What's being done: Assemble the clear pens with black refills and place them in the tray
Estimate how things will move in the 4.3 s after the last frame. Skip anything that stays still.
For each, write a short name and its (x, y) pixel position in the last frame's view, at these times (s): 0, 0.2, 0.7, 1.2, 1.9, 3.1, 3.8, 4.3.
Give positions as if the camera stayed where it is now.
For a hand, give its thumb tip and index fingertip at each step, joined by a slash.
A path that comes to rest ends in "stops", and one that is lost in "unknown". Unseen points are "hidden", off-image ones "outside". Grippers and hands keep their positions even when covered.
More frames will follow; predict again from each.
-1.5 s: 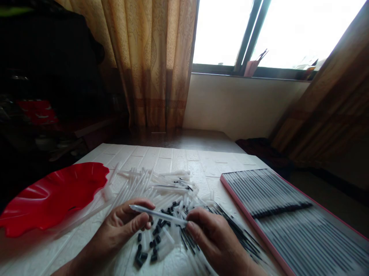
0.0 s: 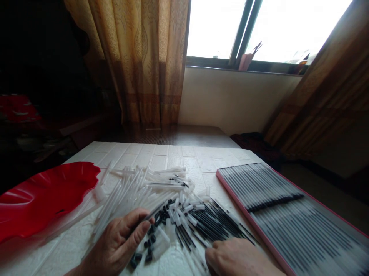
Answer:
clear pen with black refill: (148, 218) (146, 219) (152, 236) (157, 237) (162, 239) (163, 249) (164, 235) (162, 228)
clear pen cap: hidden hidden (197, 224) (192, 230) (185, 234) (184, 244) (186, 231) (185, 225)
left hand: (147, 225)/(153, 227) (146, 225)/(153, 224) (153, 241)/(162, 239) (157, 242)/(163, 242) (157, 246)/(166, 243) (157, 256)/(166, 248) (158, 244)/(165, 236) (151, 234)/(159, 229)
right hand: (221, 260)/(217, 275) (221, 258)/(217, 269) (201, 230)/(197, 231) (196, 238)/(188, 236) (183, 241)/(178, 248) (180, 251)/(191, 267) (184, 236)/(192, 255) (188, 225)/(183, 222)

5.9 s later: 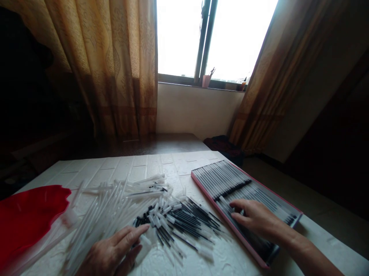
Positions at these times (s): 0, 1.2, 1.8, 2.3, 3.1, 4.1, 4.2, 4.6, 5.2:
clear pen barrel: hidden hidden hidden hidden hidden (109, 220) (114, 241) (126, 227) (124, 235)
left hand: (138, 251)/(148, 229) (132, 247)/(145, 228) (125, 236)/(136, 219) (123, 227)/(132, 213) (111, 220)/(118, 215) (110, 223)/(119, 215) (108, 224)/(123, 218) (129, 229)/(136, 213) (128, 235)/(138, 223)
right hand: (234, 212)/(227, 209) (234, 214)/(221, 207) (232, 210)/(222, 205) (197, 208)/(197, 218) (177, 208)/(168, 212) (176, 220)/(176, 231) (178, 233)/(176, 242) (182, 236)/(177, 238) (184, 204)/(184, 215)

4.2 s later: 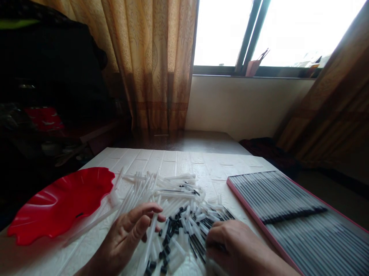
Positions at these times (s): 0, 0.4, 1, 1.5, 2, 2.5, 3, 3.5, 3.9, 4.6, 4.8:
clear pen barrel: (150, 238) (161, 225) (158, 232) (159, 233) (166, 239) (144, 240) (154, 232) (160, 235) (162, 236) (162, 240) (163, 240)
black ink refill: hidden hidden (209, 224) (207, 225) (192, 238) (144, 240) (150, 238) hidden hidden hidden hidden
small black end plug: hidden hidden hidden hidden hidden hidden hidden (185, 221) (191, 228) (189, 234) (190, 234)
left hand: (146, 219)/(157, 214) (164, 229)/(170, 213) (161, 233)/(172, 224) (161, 235)/(172, 225) (167, 244)/(177, 237) (154, 235)/(159, 222) (157, 234)/(166, 215) (163, 234)/(174, 227) (164, 237)/(175, 231) (168, 241)/(177, 234) (168, 241)/(177, 235)
right hand: (213, 248)/(211, 259) (217, 252)/(210, 251) (228, 219)/(228, 233) (224, 219)/(223, 232) (205, 242)/(195, 235) (200, 228)/(188, 227) (176, 230)/(169, 222) (190, 220)/(184, 220) (192, 233)/(185, 220) (190, 240)/(185, 232) (190, 238)/(186, 230)

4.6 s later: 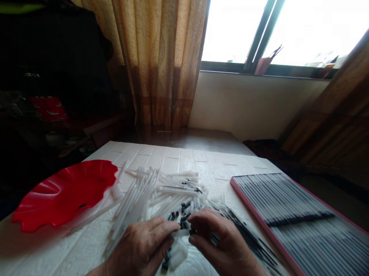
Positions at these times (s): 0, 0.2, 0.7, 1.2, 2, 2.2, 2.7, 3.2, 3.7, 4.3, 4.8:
clear pen barrel: (165, 235) (166, 236) (165, 238) (164, 240) (166, 241) (166, 243) (165, 237) (166, 240) (166, 239) (165, 236) (166, 240)
left hand: (171, 237)/(181, 230) (171, 237)/(181, 231) (171, 238)/(182, 233) (172, 241)/(184, 234) (173, 243)/(184, 237) (174, 246)/(185, 239) (172, 239)/(184, 233) (173, 242)/(184, 236) (173, 241)/(183, 234) (170, 236)/(181, 229) (171, 240)/(184, 236)
right hand: (193, 237)/(188, 229) (193, 235)/(189, 227) (193, 236)/(186, 233) (190, 239)/(181, 235) (195, 237)/(195, 250) (192, 237)/(205, 259) (193, 235)/(191, 238) (192, 232)/(198, 253) (192, 235)/(195, 249) (197, 233)/(190, 234) (192, 233)/(198, 256)

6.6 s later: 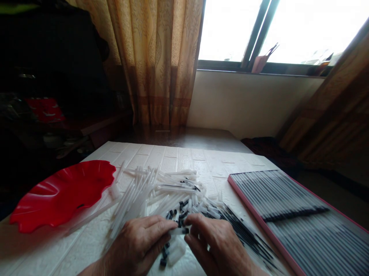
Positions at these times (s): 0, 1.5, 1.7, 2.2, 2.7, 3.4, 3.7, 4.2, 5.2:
clear pen barrel: (163, 234) (156, 215) (148, 234) (163, 232) (164, 239) (169, 240) (170, 241) (170, 239) (172, 242)
black ink refill: hidden (156, 215) (148, 234) (163, 232) (164, 239) (169, 240) (170, 241) (170, 239) (172, 242)
small black end plug: (186, 231) (172, 245) hidden hidden hidden hidden hidden hidden hidden
clear pen cap: hidden hidden hidden hidden (206, 218) (191, 229) (189, 237) (185, 236) (184, 240)
left hand: (167, 236)/(179, 229) (151, 202)/(158, 206) (159, 210)/(165, 217) (172, 232)/(176, 235) (174, 242)/(181, 244) (173, 243)/(181, 242) (171, 245)/(181, 243) (169, 245)/(178, 241) (169, 247)/(181, 244)
right hand: (189, 233)/(185, 233) (196, 216)/(193, 229) (205, 205)/(201, 212) (205, 234)/(203, 236) (206, 225)/(208, 227) (193, 233)/(194, 235) (191, 242)/(187, 253) (187, 240)/(187, 255) (185, 243)/(185, 259)

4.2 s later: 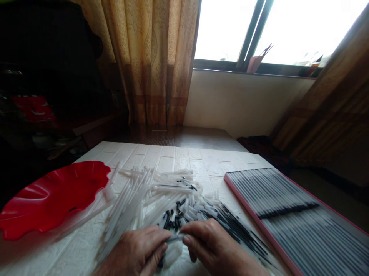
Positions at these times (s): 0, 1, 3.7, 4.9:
clear pen barrel: (166, 241) (168, 243) (300, 251) hidden
black ink refill: (166, 241) (168, 243) (300, 251) hidden
clear pen cap: (182, 237) (181, 240) (280, 229) hidden
left hand: (165, 246)/(175, 242) (165, 249)/(177, 245) (163, 240)/(169, 227) (139, 194)/(143, 199)
right hand: (184, 240)/(184, 256) (182, 244)/(182, 260) (292, 243)/(274, 225) (192, 192)/(190, 193)

